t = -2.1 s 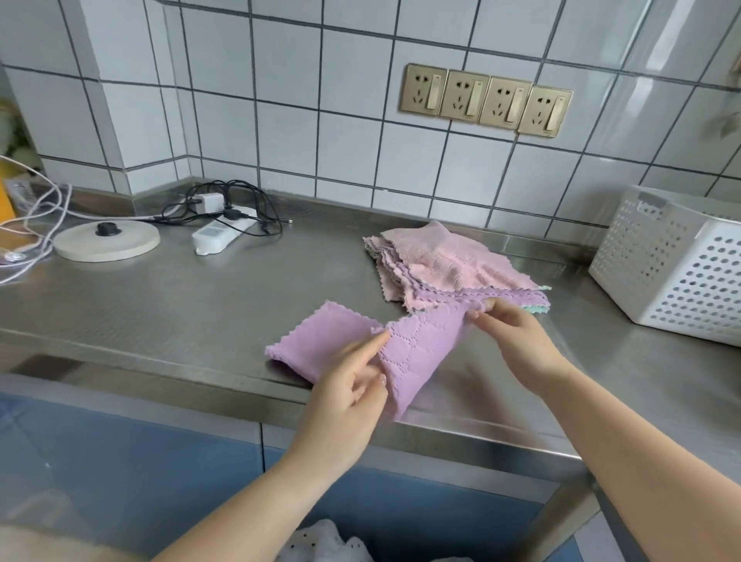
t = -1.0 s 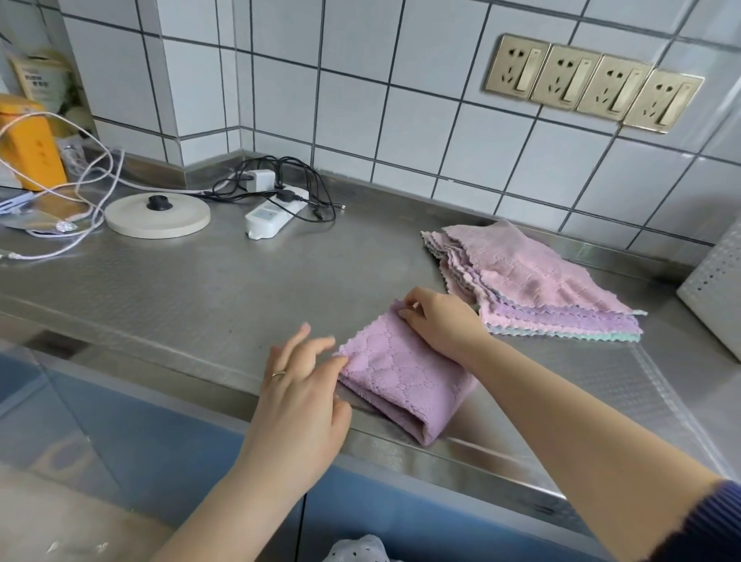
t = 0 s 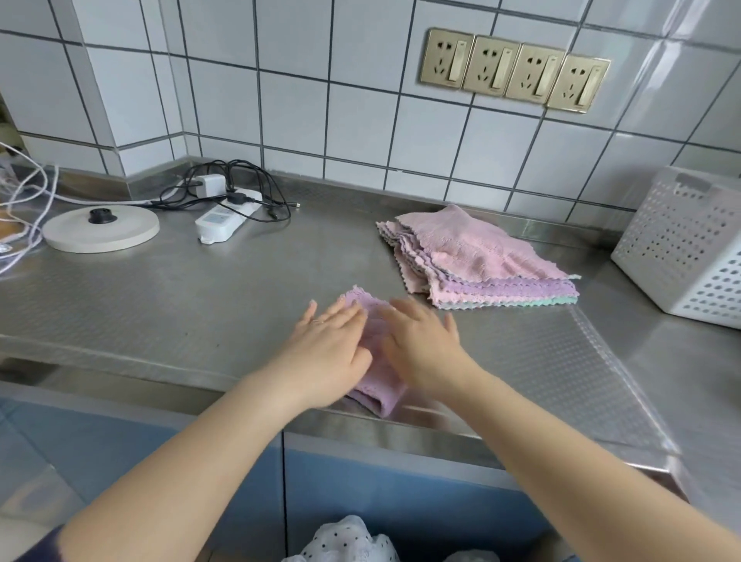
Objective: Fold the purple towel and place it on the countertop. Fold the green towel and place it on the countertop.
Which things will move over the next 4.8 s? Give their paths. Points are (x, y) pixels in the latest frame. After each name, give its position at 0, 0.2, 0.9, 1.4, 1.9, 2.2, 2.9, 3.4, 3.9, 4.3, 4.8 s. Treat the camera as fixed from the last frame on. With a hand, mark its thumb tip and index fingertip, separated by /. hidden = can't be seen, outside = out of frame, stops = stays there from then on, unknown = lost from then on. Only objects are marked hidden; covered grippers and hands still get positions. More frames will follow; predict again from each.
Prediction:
purple towel: (376, 353) (370, 343) (342, 316) (314, 262) stops
green towel with pink reverse: (472, 247) (472, 247) (472, 247) (472, 247) (472, 247) (476, 247) (474, 234) (474, 249) (474, 372) (482, 380) (468, 361)
left hand: (365, 341)/(366, 302) (357, 349)/(362, 310) (316, 347)/(337, 325) (281, 293)/(304, 277) (372, 283)/(371, 281) (457, 264)/(461, 262) (448, 228)/(452, 238) (416, 243)/(419, 249) (392, 337)/(395, 350) (383, 335)/(392, 326) (397, 311)/(403, 300)
right hand: (386, 332)/(373, 309) (372, 358)/(373, 325) (380, 357)/(365, 326) (350, 283)/(336, 269) (429, 273)/(413, 271) (510, 280)/(501, 268) (527, 274)/(515, 266) (557, 275)/(551, 270) (550, 382)/(542, 380) (572, 392)/(573, 395) (550, 337)/(557, 340)

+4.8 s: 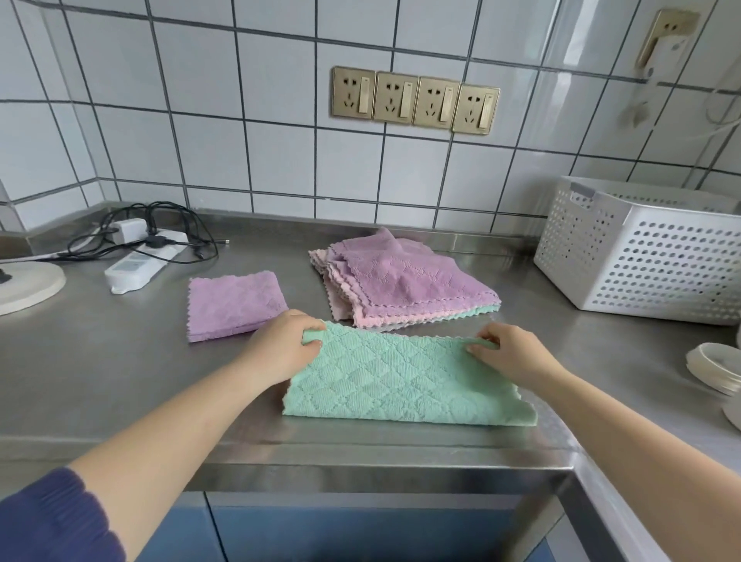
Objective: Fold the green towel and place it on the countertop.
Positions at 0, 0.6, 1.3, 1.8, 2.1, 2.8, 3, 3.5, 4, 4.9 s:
green towel with pink reverse: (403, 377) (405, 371) (423, 371) (427, 372) (401, 368) (397, 368) (399, 368) (389, 364) (363, 369) (358, 357)
left hand: (318, 338)/(326, 325) (320, 335)/(326, 313) (417, 361)/(419, 335) (409, 367)/(395, 331) (497, 406)/(513, 396) (519, 403)/(527, 396) (528, 398)/(541, 393) (406, 390)/(433, 367) (308, 403)/(318, 388) (358, 400)/(376, 362)
right hand: (470, 343)/(477, 346) (473, 333)/(480, 326) (443, 352)/(430, 327) (456, 371)/(464, 339) (505, 347)/(506, 351) (489, 337)/(495, 339) (491, 334)/(498, 341) (447, 296)/(430, 298) (346, 301)/(353, 305) (361, 308)/(370, 312)

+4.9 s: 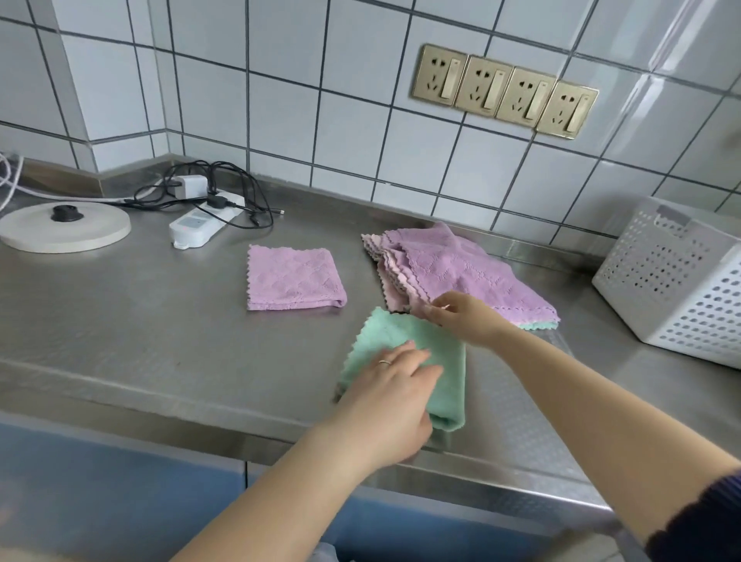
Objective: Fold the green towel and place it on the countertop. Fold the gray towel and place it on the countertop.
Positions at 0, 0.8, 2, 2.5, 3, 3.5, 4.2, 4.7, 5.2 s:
green towel with pink reverse: (417, 359) (413, 370) (310, 240) (297, 268) (303, 277) (292, 269) stops
gray towel with purple reverse: (463, 270) (463, 270) (463, 270) (463, 270) (463, 270) (463, 270) (463, 267) (480, 246) (479, 338)
left hand: (417, 405)/(437, 368) (407, 353)/(407, 318) (279, 229)/(284, 206) (271, 262)/(267, 245) (295, 267)/(292, 245) (330, 260)/(337, 246) (447, 283)/(444, 287) (439, 232)/(438, 237) (414, 308)/(421, 313)
right hand: (421, 308)/(427, 313) (410, 369)/(416, 335) (347, 241)/(336, 222) (324, 266)/(317, 257) (303, 266)/(306, 250) (365, 266)/(357, 265) (503, 300)/(492, 296) (550, 257)/(549, 256) (553, 352)/(544, 348)

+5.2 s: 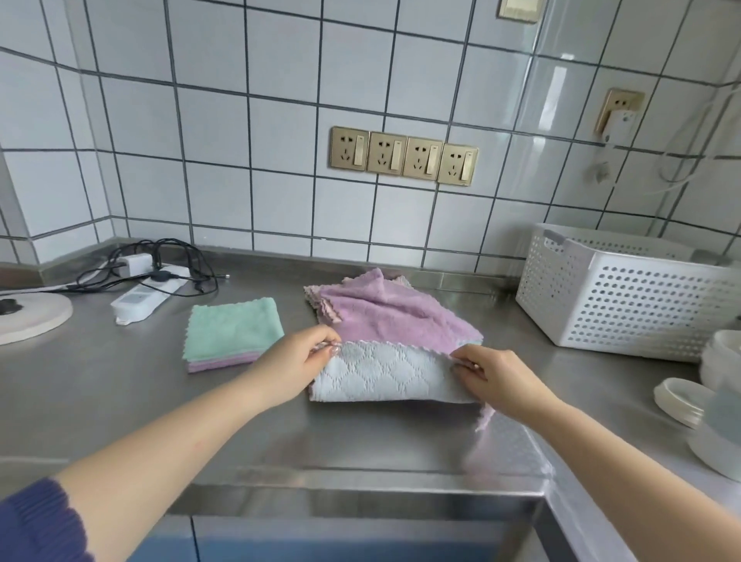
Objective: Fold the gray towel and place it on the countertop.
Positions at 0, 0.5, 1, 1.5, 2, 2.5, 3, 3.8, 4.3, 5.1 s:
gray towel with purple reverse: (396, 365) (394, 432) (391, 401) (392, 419) (388, 404) (389, 403) (383, 402) (382, 403) (383, 406) (368, 400)
left hand: (332, 347)/(339, 351) (314, 401)/(319, 404) (290, 345)/(301, 345) (293, 390)/(296, 370) (298, 353)/(297, 332) (309, 359)/(305, 329) (370, 399)/(368, 368) (455, 453)/(466, 431) (517, 464)/(489, 416) (324, 411)/(327, 382)
right hand: (456, 367)/(451, 365) (490, 465)/(465, 442) (512, 406)/(510, 409) (496, 408)/(492, 422) (480, 381)/(478, 395) (477, 376)/(476, 377) (379, 399)/(382, 370) (491, 384)/(488, 368) (521, 409)/(502, 380) (393, 349)/(400, 351)

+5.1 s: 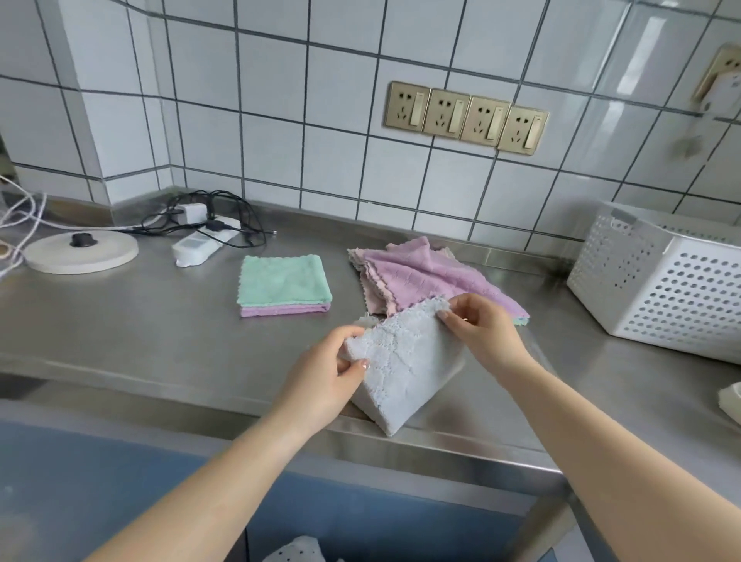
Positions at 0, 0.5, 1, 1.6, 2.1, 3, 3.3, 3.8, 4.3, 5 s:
gray towel with purple reverse: (408, 359) (378, 362) (377, 362) (373, 359) (379, 358) (362, 319) (322, 274) (282, 265) stops
left hand: (367, 362)/(373, 335) (314, 341)/(320, 336) (319, 353)/(336, 327) (364, 397)/(374, 350) (368, 358)/(372, 327) (319, 316)/(324, 296) (280, 279)/(283, 249) (249, 255)/(249, 240) (256, 295)/(248, 261) (241, 293)/(261, 281)
right hand: (438, 312)/(446, 314) (386, 312)/(388, 315) (379, 313)/(381, 314) (409, 333)/(400, 316) (359, 374)/(365, 340) (397, 322)/(399, 283) (357, 275)/(349, 249) (305, 257)/(305, 248) (311, 296)/(312, 284) (331, 282)/(317, 275)

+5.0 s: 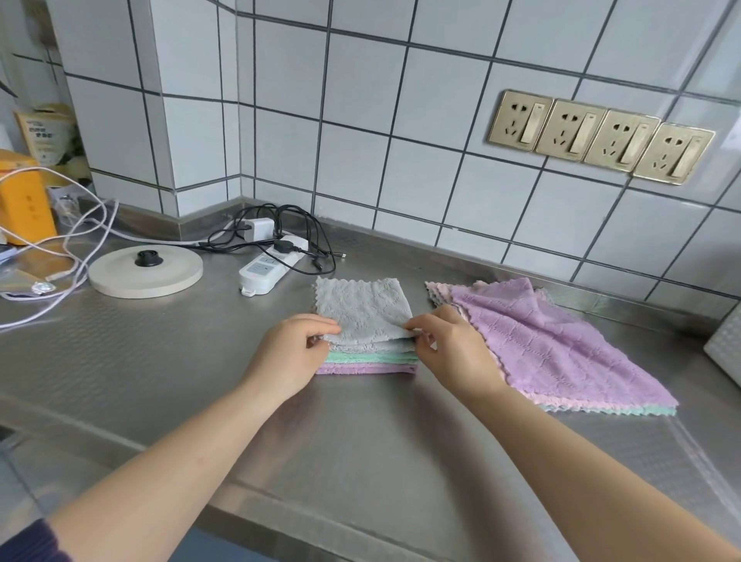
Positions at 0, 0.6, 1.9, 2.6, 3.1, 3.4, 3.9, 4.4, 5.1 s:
gray towel with purple reverse: (549, 345) (549, 345) (551, 343) (564, 329) (578, 513) outside (531, 483) (519, 473) (514, 468)
left hand: (318, 342)/(342, 329) (332, 346)/(345, 335) (526, 382)/(524, 381) (544, 344)/(560, 342) (467, 470)/(497, 469) (455, 517)/(476, 509) (440, 402)/(441, 372) (437, 384)/(432, 353) (421, 373)/(416, 353)
right hand: (426, 338)/(407, 326) (410, 330)/(404, 328) (574, 402)/(563, 384) (671, 383)/(647, 370) outside outside (649, 465)/(637, 445) (637, 457)/(628, 444) (633, 452)/(634, 432)

